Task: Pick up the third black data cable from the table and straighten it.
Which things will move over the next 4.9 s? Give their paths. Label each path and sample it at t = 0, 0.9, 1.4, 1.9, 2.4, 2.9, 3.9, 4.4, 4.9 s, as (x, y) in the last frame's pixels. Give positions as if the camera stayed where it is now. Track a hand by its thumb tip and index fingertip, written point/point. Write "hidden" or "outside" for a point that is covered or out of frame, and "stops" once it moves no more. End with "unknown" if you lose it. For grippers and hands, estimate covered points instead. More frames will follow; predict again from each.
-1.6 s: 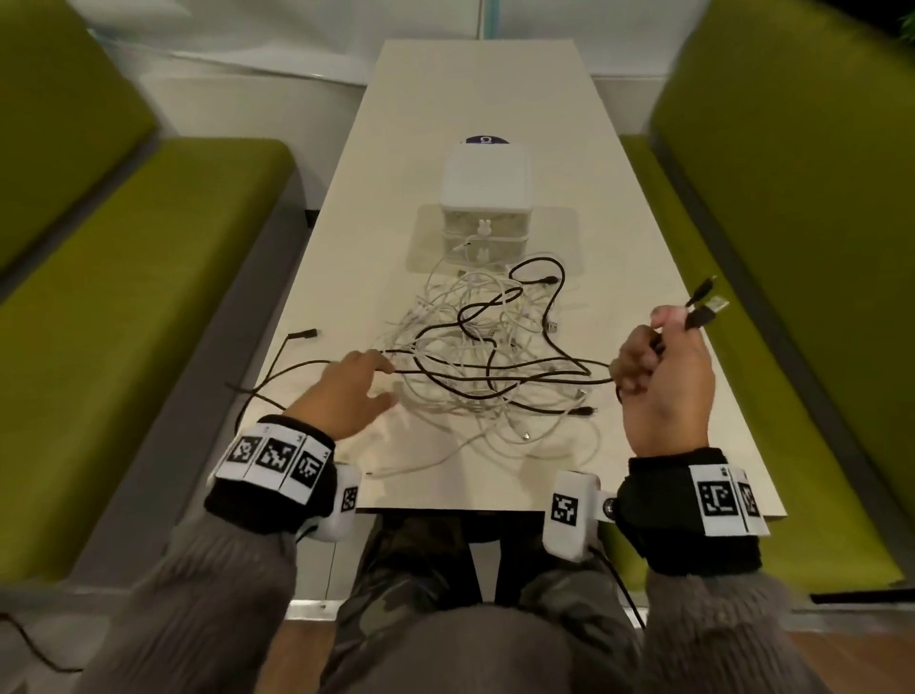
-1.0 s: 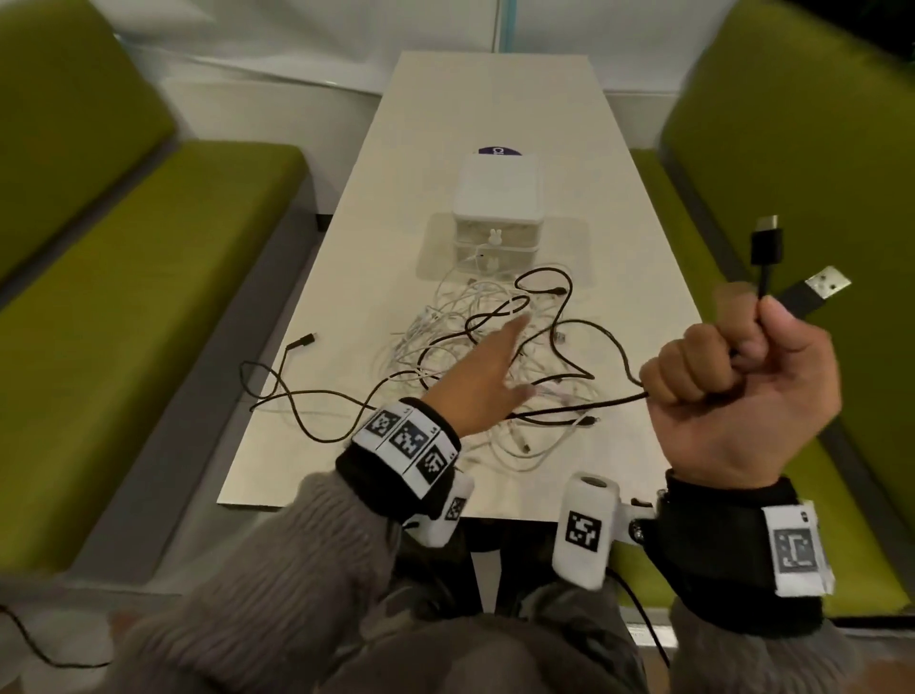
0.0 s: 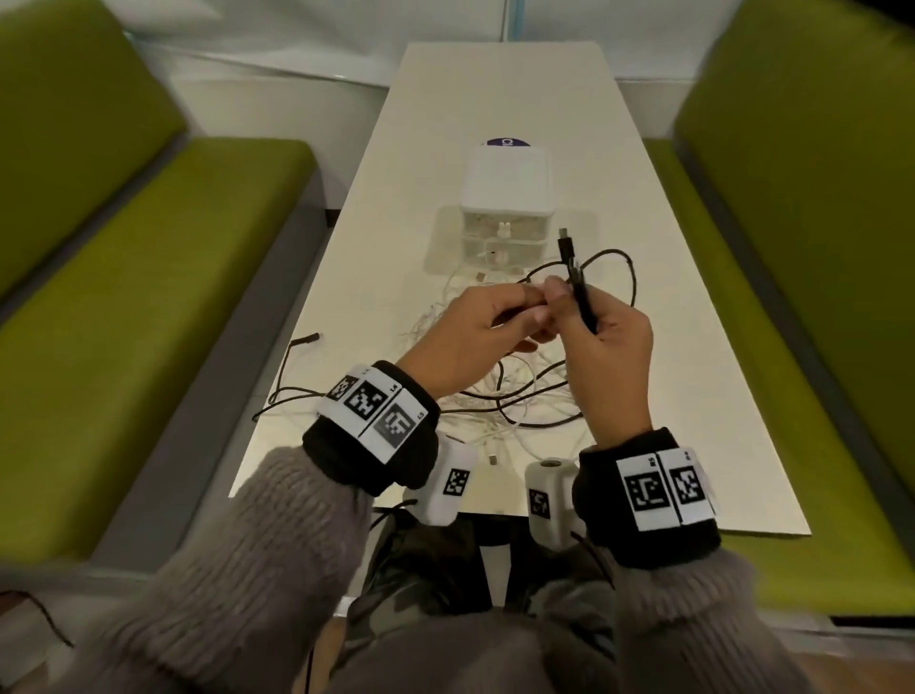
pair of black data cables: (550, 386) (576, 266) (600, 301) (634, 228) (543, 329) (526, 329) (436, 303) (457, 433) (504, 396)
left hand: (548, 312)/(564, 318) (557, 290)/(566, 282) (490, 330)/(495, 326) (516, 225)/(515, 228) (525, 302)/(514, 306) (502, 346)/(505, 347) (216, 296)/(217, 321) (465, 326)/(468, 307) (492, 393)/(504, 432)
right hand: (552, 275)/(535, 287) (559, 267)/(553, 282) (715, 258)/(700, 258) (790, 273)/(776, 269) (533, 304)/(546, 293) (537, 298)/(551, 298) (569, 313)/(580, 318) (569, 329)/(571, 351) (566, 325)/(530, 323)

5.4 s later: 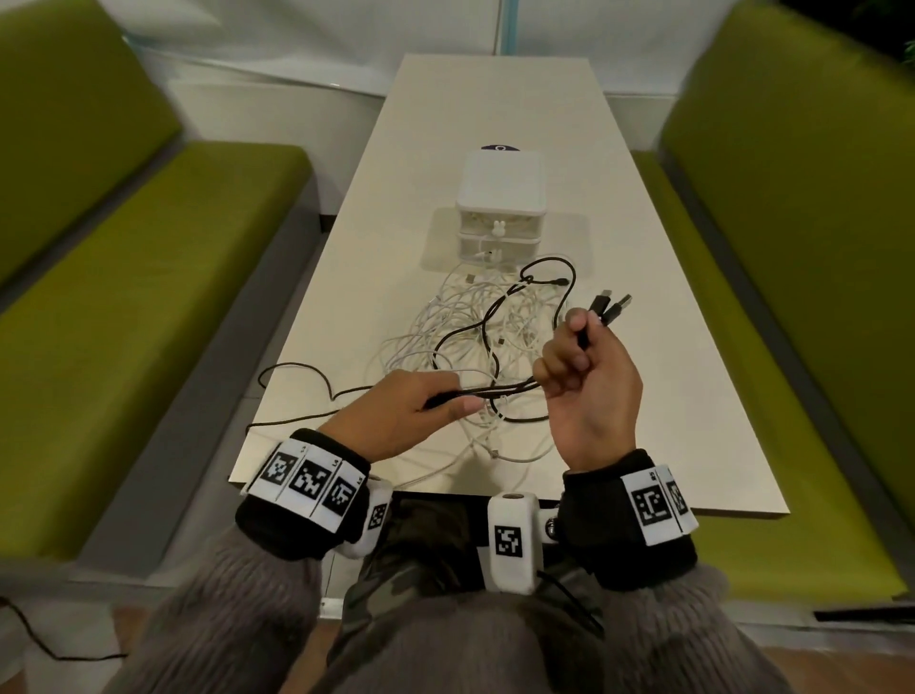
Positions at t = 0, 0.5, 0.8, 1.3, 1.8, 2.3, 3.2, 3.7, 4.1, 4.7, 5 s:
pair of black data cables: (493, 389) (470, 400) (490, 424) (501, 437) (502, 446) (484, 420) (502, 425) (469, 424) (466, 421) (495, 407) (518, 393)
black data cable: (497, 306) (497, 306) (497, 306) (497, 306) (497, 306) (497, 306) (507, 298) (520, 290) (482, 255) (527, 282) (509, 308)
left hand: (478, 400)/(449, 416) (321, 412)/(327, 399) (467, 416)/(468, 387) (472, 402)/(484, 400) (503, 395)/(495, 429) (467, 332)/(480, 329) (478, 385)/(487, 408) (506, 291)/(509, 277) (457, 149)/(450, 126) (547, 341)/(537, 334) (523, 385)/(513, 376)
right hand: (585, 318)/(576, 329) (656, 345)/(657, 364) (657, 346)/(659, 368) (644, 351)/(653, 375) (612, 346)/(627, 368) (636, 362)/(642, 381) (641, 364)/(642, 381) (576, 360)/(570, 375) (593, 357)/(582, 371) (595, 312)/(562, 299) (607, 309)/(573, 300)

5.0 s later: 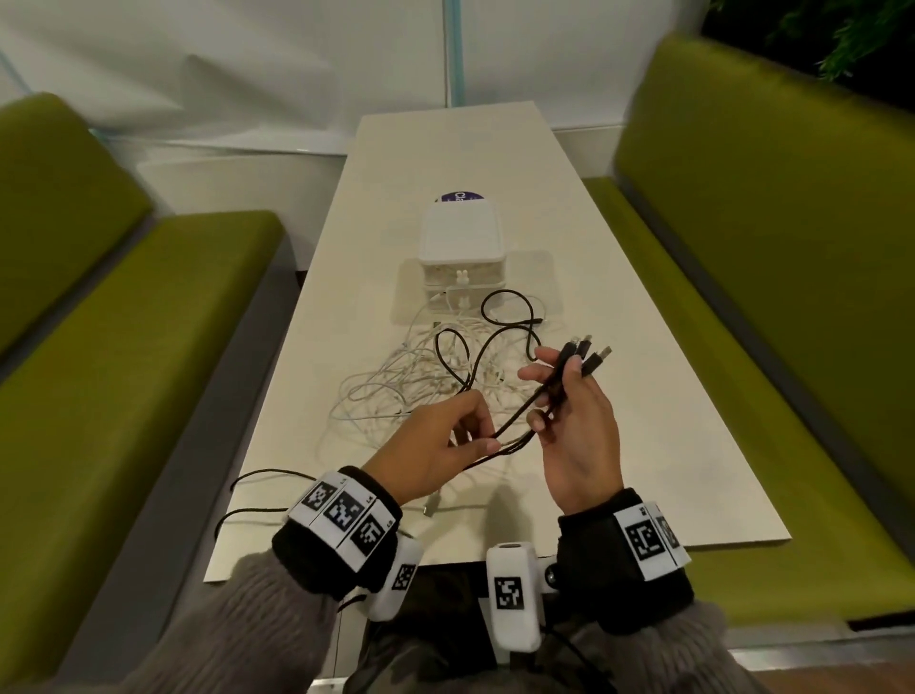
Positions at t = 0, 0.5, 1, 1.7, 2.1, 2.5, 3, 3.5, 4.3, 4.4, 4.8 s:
pair of black data cables: (493, 454) (503, 442) (469, 452) (452, 460) (457, 461) (468, 460) (467, 489) (463, 483) (452, 466) (461, 464) (458, 449)
black data cable: (475, 365) (472, 369) (475, 381) (492, 351) (521, 325) (517, 343) (500, 295) (520, 331) (506, 372) (507, 369) (518, 370)
left hand: (499, 443)/(487, 435) (496, 426)/(489, 423) (431, 370)/(434, 365) (469, 390)/(477, 378) (468, 385)/(472, 359) (476, 405)/(483, 424) (464, 324)/(465, 330) (485, 366)/(481, 373) (444, 371)/(449, 368) (443, 369)/(446, 364) (421, 373)/(438, 357)
right hand: (570, 357)/(536, 352) (584, 349)/(556, 361) (657, 346)/(627, 363) (520, 339)/(506, 358) (615, 317)/(589, 320) (636, 329)/(611, 327) (516, 342)/(511, 349) (497, 340)/(519, 351) (565, 351)/(550, 348) (585, 354)/(566, 346) (618, 357)/(595, 349)

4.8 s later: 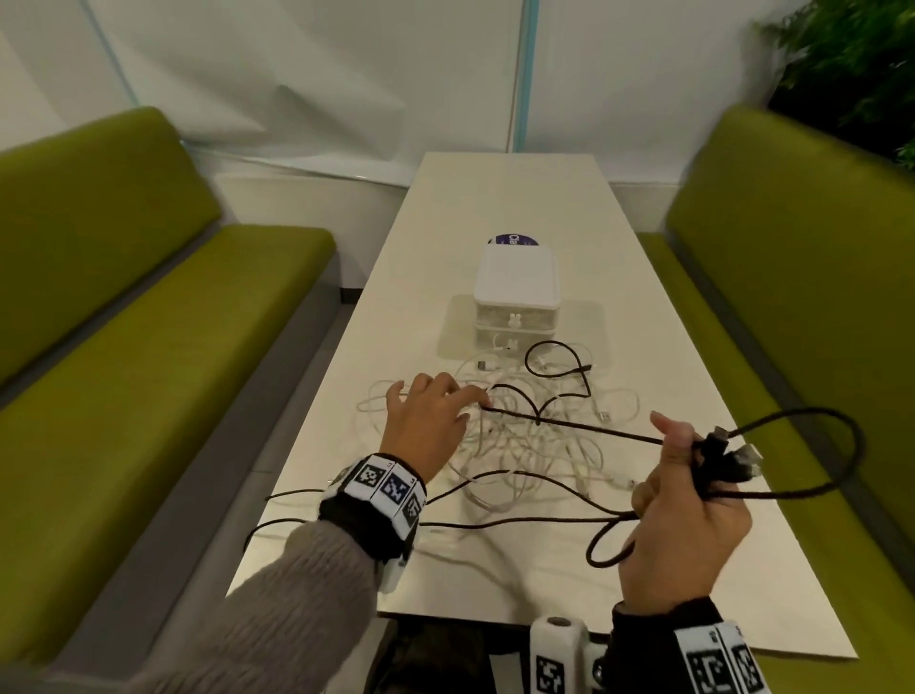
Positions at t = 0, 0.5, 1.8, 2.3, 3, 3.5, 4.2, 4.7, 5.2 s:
pair of black data cables: (508, 501) (491, 531) (496, 508) (520, 494) (495, 532) (500, 483) (502, 500) (476, 503) (398, 565)
black data cable: (572, 425) (542, 418) (548, 401) (582, 387) (544, 386) (595, 379) (575, 398) (482, 337) (436, 505)
left hand: (468, 412)/(487, 398) (490, 398)/(494, 400) (480, 394)/(495, 375) (451, 392)/(453, 380) (516, 402)/(508, 405) (484, 415)/(489, 387) (553, 425)/(561, 434) (193, 197)/(257, 246) (322, 369)/(313, 348)
right hand: (691, 432)/(662, 418) (541, 408)/(538, 425) (532, 413)/(539, 425) (636, 406)/(634, 414) (519, 390)/(529, 428) (600, 370)/(579, 369) (611, 376)/(584, 370) (683, 376)/(654, 374) (504, 404)/(461, 424)

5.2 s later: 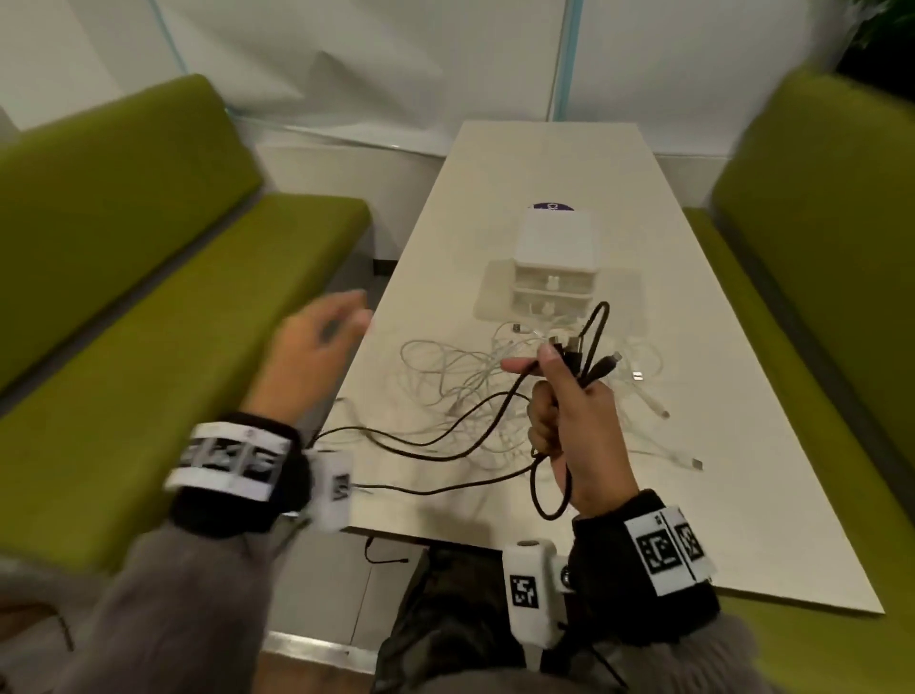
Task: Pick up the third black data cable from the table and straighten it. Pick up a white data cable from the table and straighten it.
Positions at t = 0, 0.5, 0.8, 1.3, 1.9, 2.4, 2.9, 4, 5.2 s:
pair of black data cables: (443, 486) (441, 500) (437, 513) (440, 533) (441, 458) (519, 409) (509, 445) (531, 454) (524, 463)
black data cable: (479, 436) (406, 325) (394, 320) (385, 272) (442, 375) (519, 409) (511, 432) (531, 450) (525, 456)
left hand: (376, 310)/(366, 294) (332, 296)/(350, 302) (316, 273)/(334, 279) (278, 205)/(302, 217) (395, 323)/(386, 284) (403, 426)/(378, 440) (427, 367)/(440, 358) (522, 312)/(554, 271) (505, 399)/(503, 376)
right hand: (548, 347)/(505, 365) (542, 359)/(517, 385) (481, 401)/(481, 405) (541, 364)/(476, 425) (591, 352)/(600, 371) (718, 337)/(734, 360) (682, 377)/(681, 379) (651, 394)/(659, 405) (653, 394)/(670, 410)

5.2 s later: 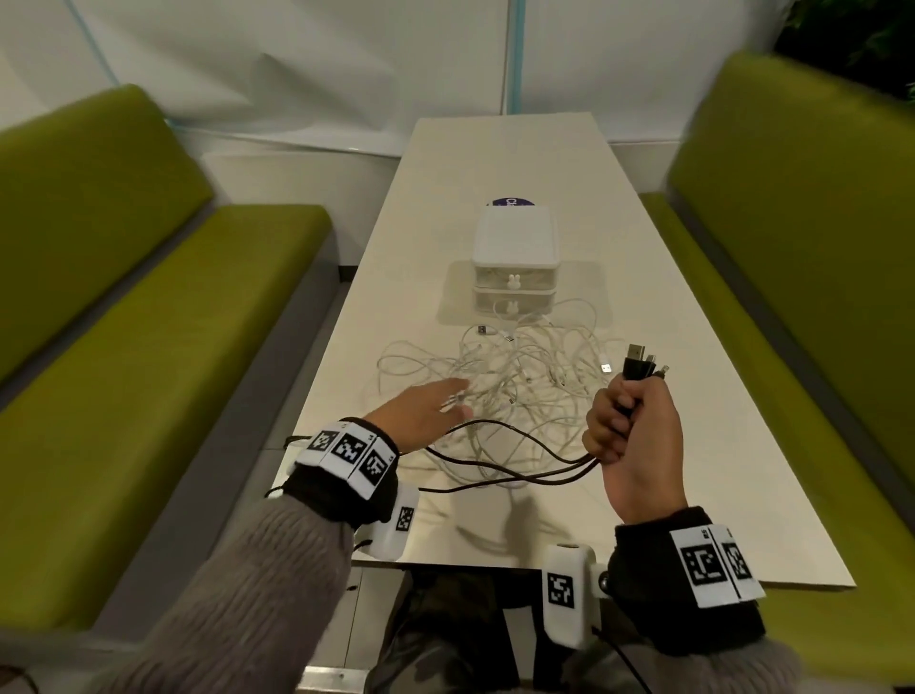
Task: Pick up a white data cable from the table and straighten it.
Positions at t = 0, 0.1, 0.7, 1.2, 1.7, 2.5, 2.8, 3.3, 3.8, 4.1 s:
pair of black data cables: (493, 475) (494, 479) (471, 479) (477, 478) (484, 475) (481, 445) (469, 477) (458, 486) (453, 500) (459, 479)
black data cable: (493, 468) (494, 471) (472, 474) (477, 472) (484, 469) (496, 407) (469, 482) (458, 489) (453, 507) (459, 484)
white data cable: hidden hidden hidden hidden hidden hidden hidden (470, 399) (437, 269) (423, 290)
left hand: (472, 408)/(469, 383) (485, 423)/(492, 402) (398, 310)/(402, 314) (410, 325)/(433, 324) (430, 234)/(461, 202) (452, 390)/(472, 395) (460, 329)/(469, 338) (479, 376)/(482, 378) (460, 169)/(494, 123) (439, 210)/(502, 184)
right hand: (617, 392)/(634, 408) (610, 392)/(627, 407) (605, 397)/(617, 410) (606, 395)/(614, 409) (599, 387)/(601, 401) (591, 359)/(596, 375) (543, 378)/(543, 401) (484, 404)/(489, 430) (507, 385)/(491, 403) (518, 360)/(500, 374)

